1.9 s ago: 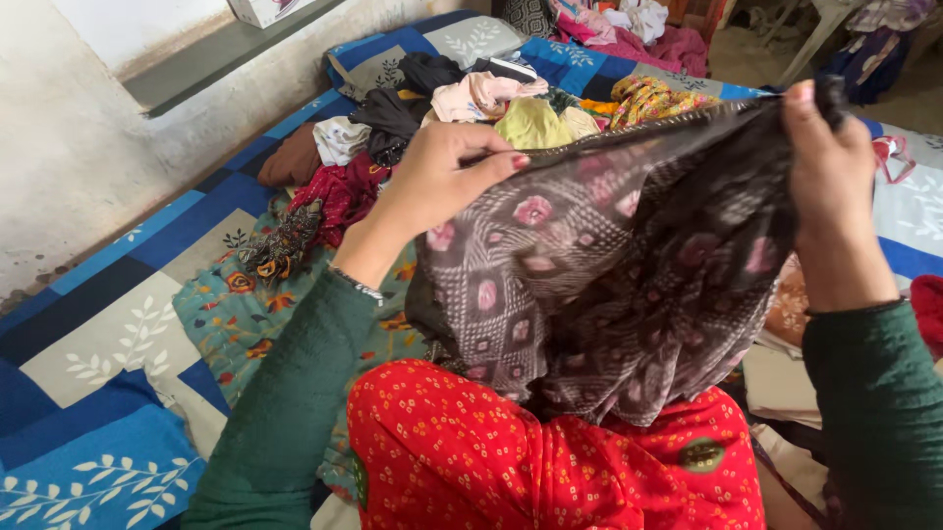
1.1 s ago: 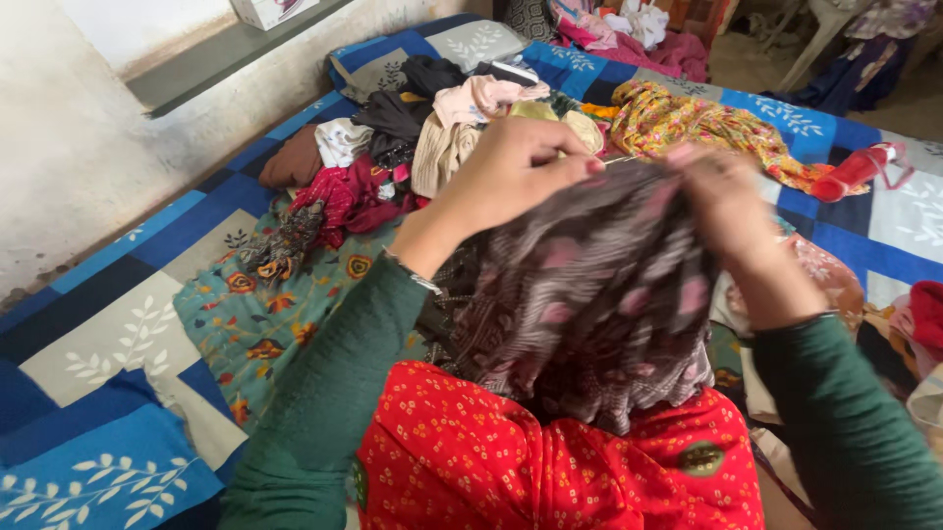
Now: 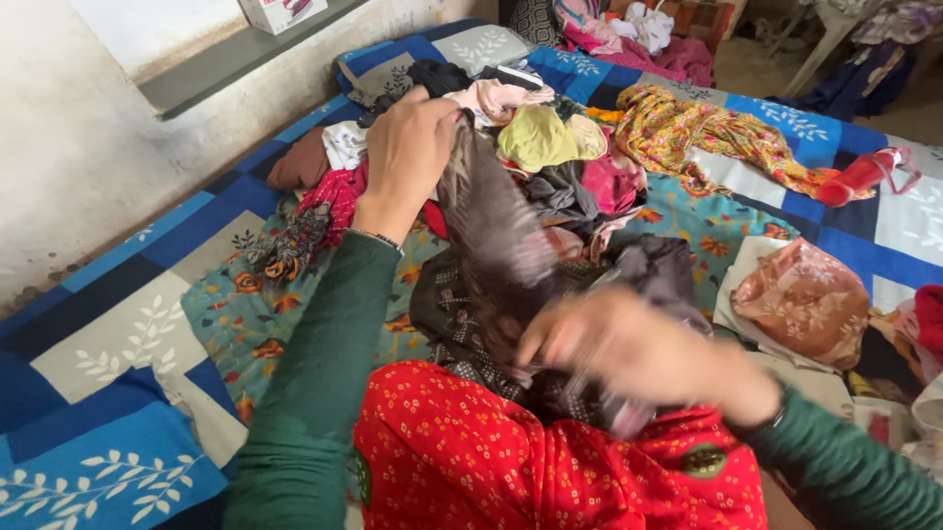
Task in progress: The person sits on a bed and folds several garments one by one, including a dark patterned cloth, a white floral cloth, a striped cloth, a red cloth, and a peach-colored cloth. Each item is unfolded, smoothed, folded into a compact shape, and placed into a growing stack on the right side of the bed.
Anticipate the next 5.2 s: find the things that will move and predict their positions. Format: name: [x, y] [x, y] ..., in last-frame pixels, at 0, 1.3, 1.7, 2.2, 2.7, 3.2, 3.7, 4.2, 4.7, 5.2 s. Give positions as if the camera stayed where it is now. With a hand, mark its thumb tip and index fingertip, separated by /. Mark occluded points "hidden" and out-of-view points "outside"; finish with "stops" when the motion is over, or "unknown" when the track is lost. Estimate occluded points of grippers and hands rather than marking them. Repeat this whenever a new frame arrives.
dark brown patterned cloth: [538, 287] [564, 354] [562, 354] [562, 352] [565, 350] [565, 329] [575, 351] [579, 338] [627, 305] [604, 325]
left hand: [453, 118]/[457, 115] [586, 263]/[585, 254] [561, 257]/[574, 205] [559, 241]/[574, 207] [573, 231]/[587, 205] [490, 200]/[501, 185] [585, 237]/[565, 211] [581, 241]/[560, 241] [563, 307]/[555, 295] [506, 317]/[489, 301]
right hand: [585, 325]/[567, 321] [604, 260]/[594, 241] [595, 265]/[587, 253] [613, 244]/[608, 227] [595, 232]/[599, 204] [587, 171]/[587, 169] [569, 167]/[567, 169] [602, 125]/[600, 119] [885, 1]/outside [912, 166]/[888, 166]

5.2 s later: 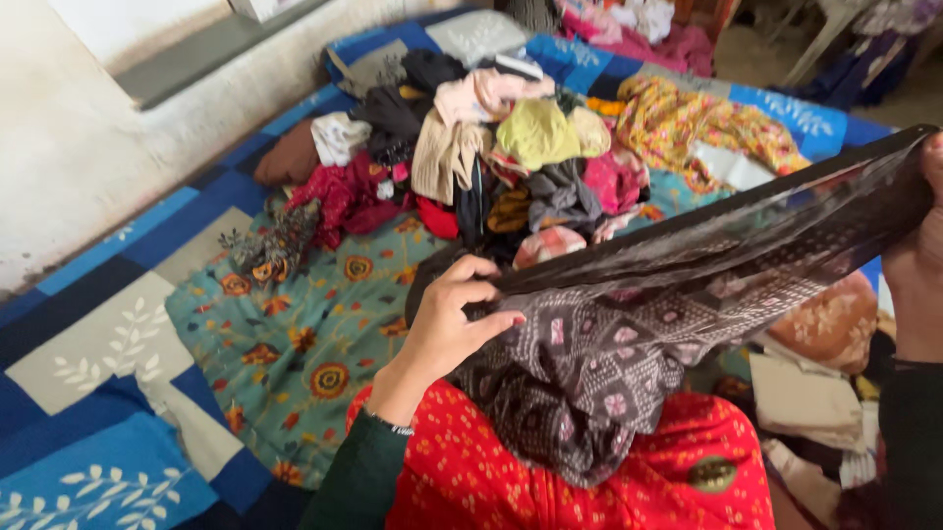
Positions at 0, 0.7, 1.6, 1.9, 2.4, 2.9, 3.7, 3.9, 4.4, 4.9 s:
dark brown patterned cloth: [611, 324] [596, 349] [588, 354] [563, 361] [578, 349] [590, 334] [553, 327] [560, 323] [608, 331] [621, 316]
left hand: [512, 317]/[494, 300] [519, 338]/[519, 329] [517, 339]/[520, 324] [569, 314]/[571, 305] [564, 279]/[574, 260] [506, 214]/[503, 201] [643, 303]/[630, 263] [652, 311]/[640, 265] [572, 315]/[571, 301] [587, 404]/[593, 396]
right hand: [932, 161]/[906, 160] [893, 212]/[889, 219] [866, 260]/[865, 259] [647, 292]/[636, 281] [656, 284]/[661, 266] [750, 218]/[755, 216] [746, 229]/[738, 241] [753, 223]/[747, 238] [844, 185]/[830, 219] outside/[897, 114]

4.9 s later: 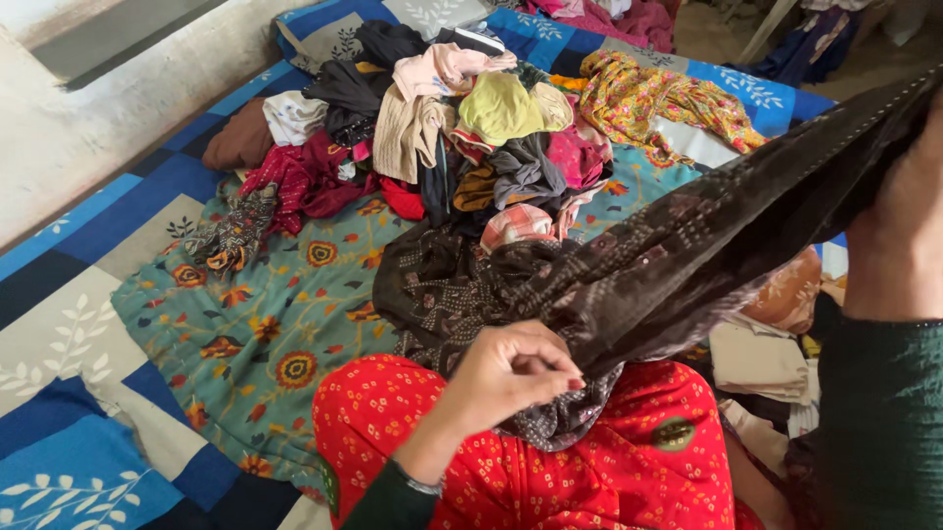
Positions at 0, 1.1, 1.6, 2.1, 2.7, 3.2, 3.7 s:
dark brown patterned cloth: [604, 287] [619, 284] [594, 284] [580, 279] [563, 315] [587, 285] [579, 272]
left hand: [571, 376]/[576, 367] [532, 312]/[536, 305] [418, 222]/[430, 194] [469, 181]/[469, 177] [568, 222]/[577, 196] [574, 255]/[573, 242] [551, 191]/[516, 167]
right hand: [936, 60]/[874, 78] [921, 61]/[890, 82] [887, 148]/[888, 155] [812, 140]/[797, 160] [615, 204]/[613, 189] [729, 123]/[724, 127] [737, 131]/[731, 134]

